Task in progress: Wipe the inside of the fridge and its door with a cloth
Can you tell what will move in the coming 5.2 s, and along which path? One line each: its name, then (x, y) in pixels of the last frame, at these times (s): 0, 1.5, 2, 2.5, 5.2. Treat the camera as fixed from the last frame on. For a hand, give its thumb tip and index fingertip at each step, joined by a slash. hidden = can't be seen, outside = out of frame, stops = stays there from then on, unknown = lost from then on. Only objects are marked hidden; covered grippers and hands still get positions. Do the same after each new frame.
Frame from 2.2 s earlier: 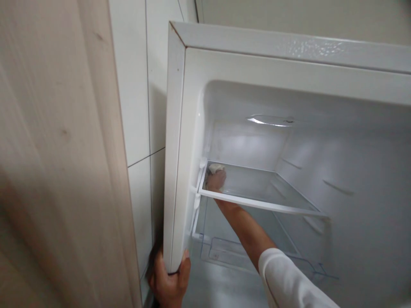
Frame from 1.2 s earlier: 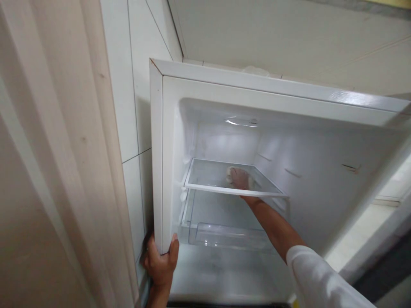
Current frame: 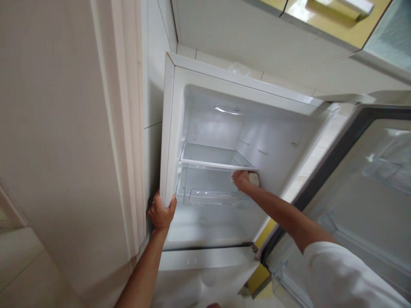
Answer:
left hand: (173, 194)/(160, 193) (171, 197)/(157, 196) (177, 202)/(156, 200) (176, 205)/(156, 203) (176, 202)/(157, 206)

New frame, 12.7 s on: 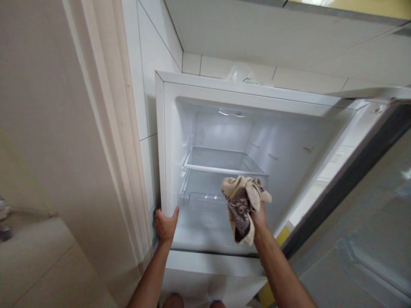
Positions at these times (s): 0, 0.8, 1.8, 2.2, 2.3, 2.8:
beige patterned cloth: (243, 204) (249, 221) (258, 250) (252, 256) (249, 253) (209, 236)
left hand: (176, 206)/(163, 208) (178, 210)/(165, 208) (258, 301)/(254, 260) (250, 269)/(234, 236) (250, 266)/(231, 234) (213, 229)/(200, 215)
right hand: (248, 187)/(240, 187) (244, 210)/(242, 210) (250, 247)/(242, 232) (280, 297)/(230, 254) (288, 297)/(228, 255) (251, 297)/(236, 260)

